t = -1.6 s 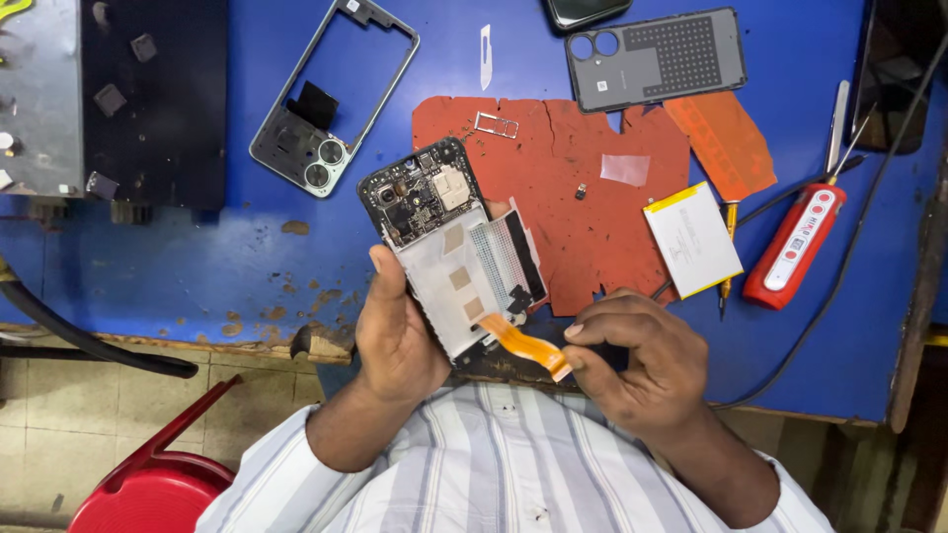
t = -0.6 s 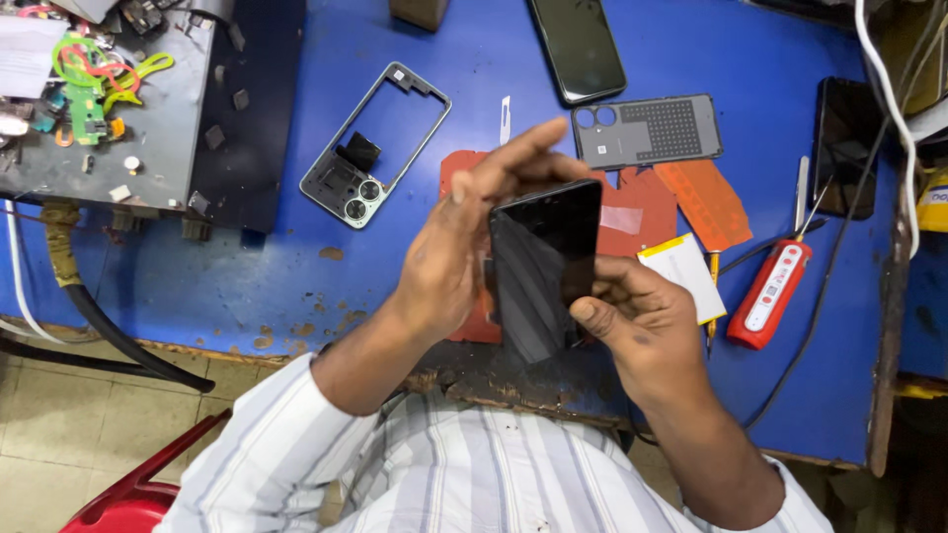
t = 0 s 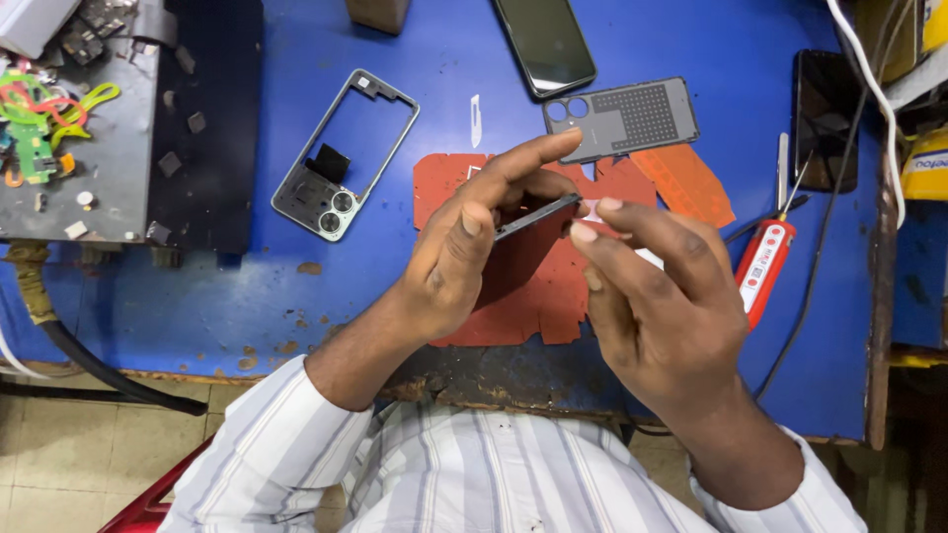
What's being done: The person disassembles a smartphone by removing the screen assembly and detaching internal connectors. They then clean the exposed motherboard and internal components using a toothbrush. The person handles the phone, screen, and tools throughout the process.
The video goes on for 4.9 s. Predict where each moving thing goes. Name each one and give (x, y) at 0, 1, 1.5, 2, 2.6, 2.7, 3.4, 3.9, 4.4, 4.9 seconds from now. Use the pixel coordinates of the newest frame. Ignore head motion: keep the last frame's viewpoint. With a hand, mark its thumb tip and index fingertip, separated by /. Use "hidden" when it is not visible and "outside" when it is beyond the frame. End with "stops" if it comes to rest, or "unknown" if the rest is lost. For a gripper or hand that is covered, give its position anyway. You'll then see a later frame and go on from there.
phone chassis with motherboard: (530, 225) (524, 254) (526, 242) (535, 256) (536, 271) (539, 268) (538, 274) (505, 259) (535, 280) (534, 286)
cracked black phone screen: (521, 255) (520, 280) (520, 267) (538, 262) (536, 285) (536, 287) (535, 298) (505, 284) (518, 302) (514, 313)
left hand: (467, 216)/(561, 149) (460, 256)/(550, 166) (463, 239)/(537, 151) (534, 303)/(520, 260) (577, 297)/(510, 266) (583, 301)/(508, 261) (551, 320)/(514, 273) (438, 233)/(548, 225) (463, 279)/(585, 256) (459, 283)/(587, 261)
right hand: (587, 257)/(584, 231) (571, 266)/(559, 246) (589, 242)/(577, 235) (594, 262)/(584, 248) (609, 276)/(588, 274) (627, 265)/(604, 264) (552, 325)/(561, 284) (549, 295)/(561, 267) (529, 315)/(543, 291) (519, 324)/(536, 298)

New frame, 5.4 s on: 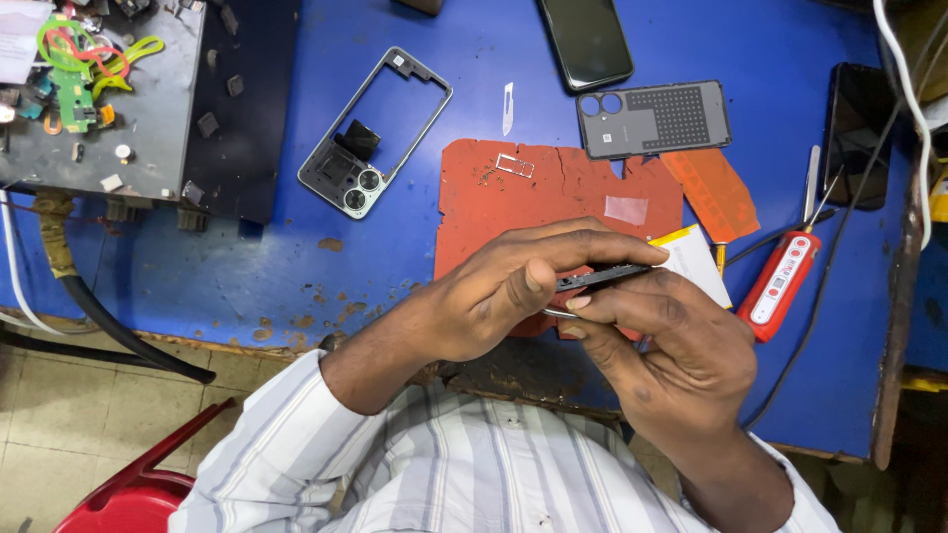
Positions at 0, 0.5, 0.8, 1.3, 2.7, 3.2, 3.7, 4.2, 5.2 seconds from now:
phone chassis with motherboard: (595, 278) (585, 278) (590, 317) (584, 335) (574, 308) (540, 267) (510, 233) (496, 219) (516, 281)
cracked black phone screen: (560, 314) (548, 342) (556, 381) (547, 405) (531, 395) (531, 387) (536, 385) (545, 386) (587, 325)
left hand: (530, 273)/(639, 258) (527, 273)/(635, 267) (538, 327)/(646, 305) (533, 349)/(639, 331) (520, 301)/(626, 303) (480, 239)/(610, 248) (427, 164)/(566, 160) (405, 141)/(531, 138) (464, 150)/(572, 180)
right hand: (568, 324)/(584, 301) (566, 347)/(581, 339) (581, 374)/(589, 367) (560, 406)/(573, 388) (547, 425)/(558, 410) (543, 444)/(548, 433) (547, 431)/(556, 417) (556, 417)/(565, 403) (616, 335)/(664, 267)

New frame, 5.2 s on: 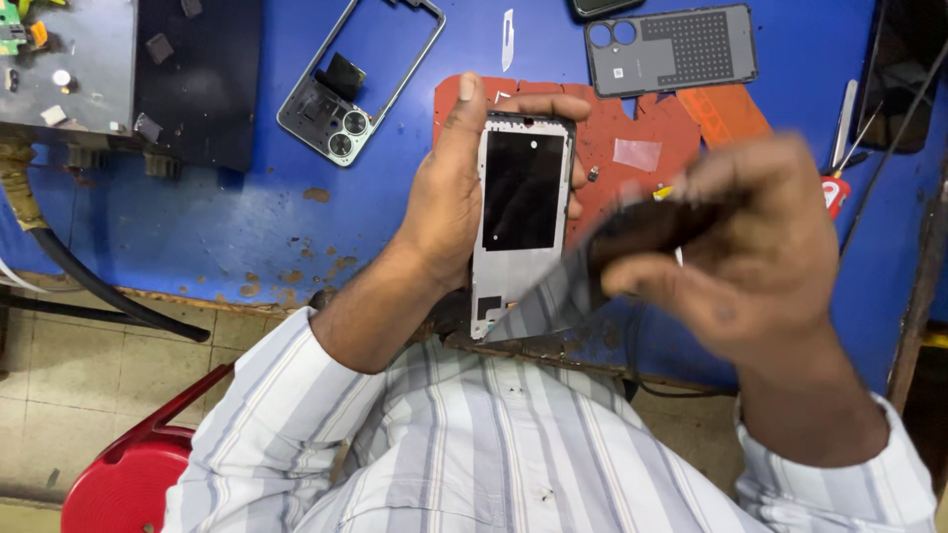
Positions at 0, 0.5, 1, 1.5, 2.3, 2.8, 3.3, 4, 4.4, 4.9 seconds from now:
phone chassis with motherboard: (521, 222) (516, 262) (512, 257) (508, 248) (484, 235) (411, 223) (452, 229) (477, 224) (477, 231) (480, 234)
cracked black phone screen: (600, 266) (538, 188) (528, 174) (516, 175) (479, 166) (370, 152) (426, 169) (441, 168) stops
metal tweezers: (844, 126) (844, 126) (844, 126) (844, 126) (844, 126) (844, 126) (823, 127) (703, 235) (670, 281) (657, 291)
red glue tube with needle tip: (829, 204) (829, 204) (829, 204) (829, 204) (829, 204) (829, 204) (805, 255) (779, 228) stops
left hand: (461, 69)/(585, 106) (463, 84)/(570, 112) (455, 76)/(551, 94) (453, 74)/(556, 109) (457, 108)/(516, 125) (320, 117)/(385, 77) (374, 120)/(447, 107) (389, 121)/(452, 110) (393, 129)/(455, 120) (397, 129)/(459, 122)
right hand: (632, 276)/(690, 197) (557, 157)/(573, 66) (531, 145)/(550, 50) (523, 135)/(539, 47) (606, 93)/(621, 46) (943, 129)/(942, 123) (831, 146)/(853, 108) (674, 251)/(697, 229) (607, 275)/(628, 268) (597, 288)/(618, 275)

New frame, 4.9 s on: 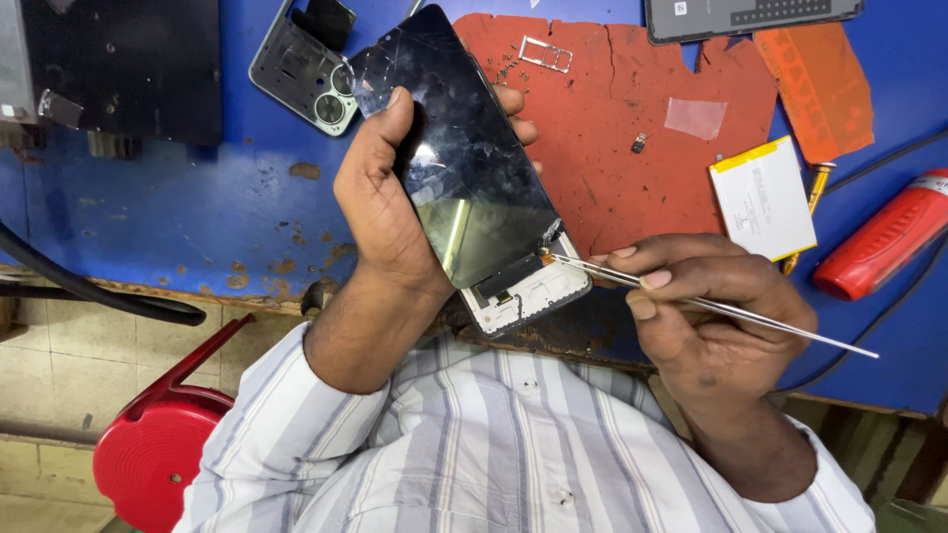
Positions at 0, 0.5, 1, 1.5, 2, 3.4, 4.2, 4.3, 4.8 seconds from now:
metal tweezers: (714, 306) (706, 307) (726, 303) (707, 310) (705, 313) (699, 329) (686, 334) (684, 334) (678, 338)
right hand: (638, 298)/(666, 283) (632, 298)/(649, 287) (654, 293)/(675, 280) (634, 297)/(658, 287) (626, 294)/(642, 292) (620, 292)/(645, 293) (606, 291)/(625, 301) (607, 291)/(625, 301) (606, 309)/(623, 311)

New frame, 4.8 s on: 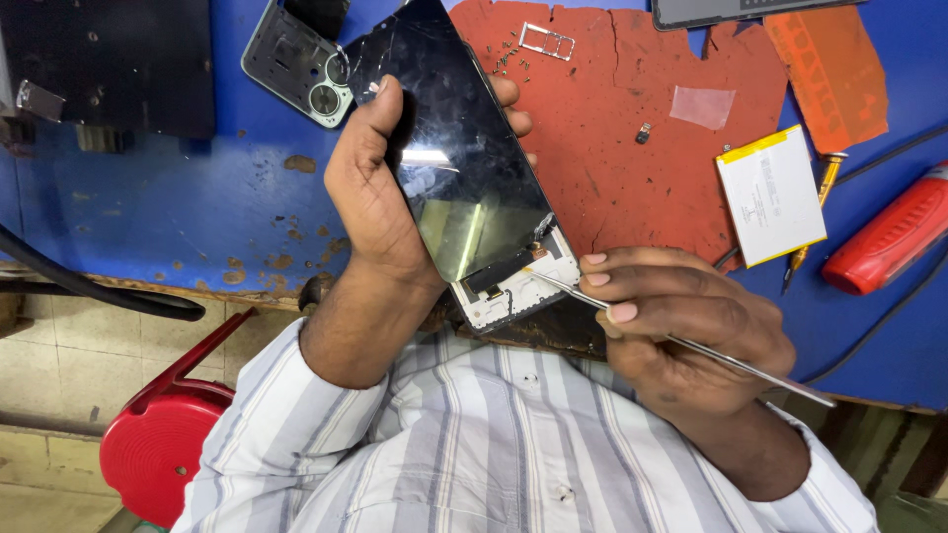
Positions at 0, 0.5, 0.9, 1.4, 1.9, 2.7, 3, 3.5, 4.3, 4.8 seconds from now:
phone chassis with motherboard: (487, 216) (485, 204) (481, 200) (479, 200) (489, 211) (493, 215) (494, 217) (478, 195) (485, 244) (519, 193)
cracked black phone screen: (446, 141) (448, 135) (451, 138) (452, 142) (467, 148) (471, 151) (477, 150) (495, 142) (525, 222) (575, 192)
metal tweezers: (683, 339) (786, 255) (761, 224) (777, 239) (725, 320) (726, 329) (756, 319) (799, 206) (717, 235) (723, 225)
left hand: (383, 83)/(470, 74) (378, 74)/(458, 70) (367, 70)/(447, 67) (365, 60)/(442, 62) (384, 70)/(463, 71) (390, 73)/(470, 74) (409, 64)/(491, 70) (515, 75)/(544, 25) (560, 200)/(550, 162) (591, 215)/(580, 145)
right hand: (609, 307)/(626, 310) (713, 245)/(741, 232) (679, 208)/(693, 207) (716, 218)/(746, 215) (628, 283)/(652, 278) (633, 277)/(659, 282) (664, 286)/(689, 278) (769, 249)/(798, 228) (726, 245)/(761, 216) (661, 133)/(668, 107)

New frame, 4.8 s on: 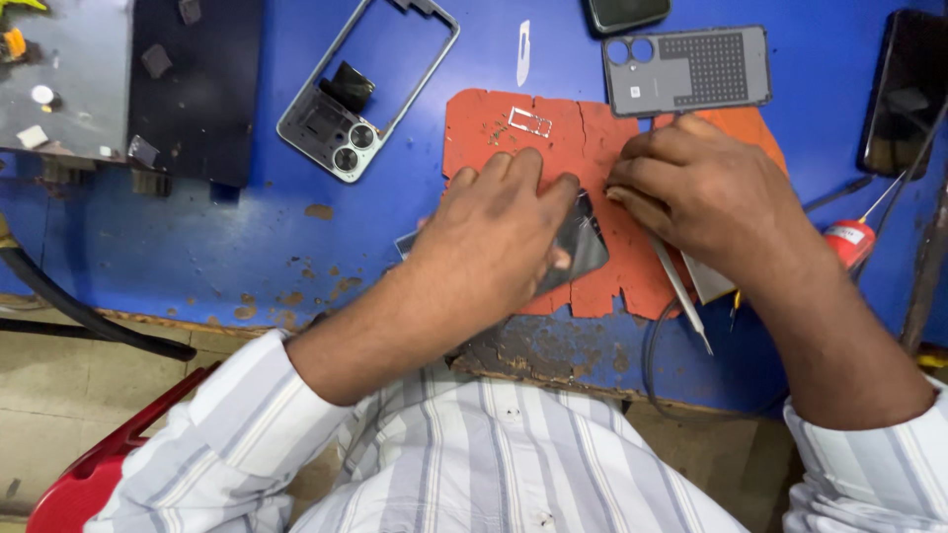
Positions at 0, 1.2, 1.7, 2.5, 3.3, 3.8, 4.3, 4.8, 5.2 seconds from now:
phone chassis with motherboard: (501, 244) (500, 267) (522, 268) stops
cracked black phone screen: (548, 244) (523, 251) (537, 210) (543, 219) stops
scalpel blade: (523, 52) (553, 58) (520, 165) (478, 306) (478, 303) (473, 301) (464, 298) stops
left hand: (562, 263)/(553, 205) (460, 349)/(439, 293) (482, 352)/(469, 288) (482, 359)/(470, 291) (484, 354)/(470, 287) (480, 353)/(469, 285) (477, 350)/(466, 285) stops
right hand: (615, 199)/(620, 180) (580, 86)/(562, 50) (610, 299)/(607, 277) (511, 325)/(510, 311) (507, 322)/(505, 312) (505, 326)/(497, 311) (502, 319)/(490, 302) stops

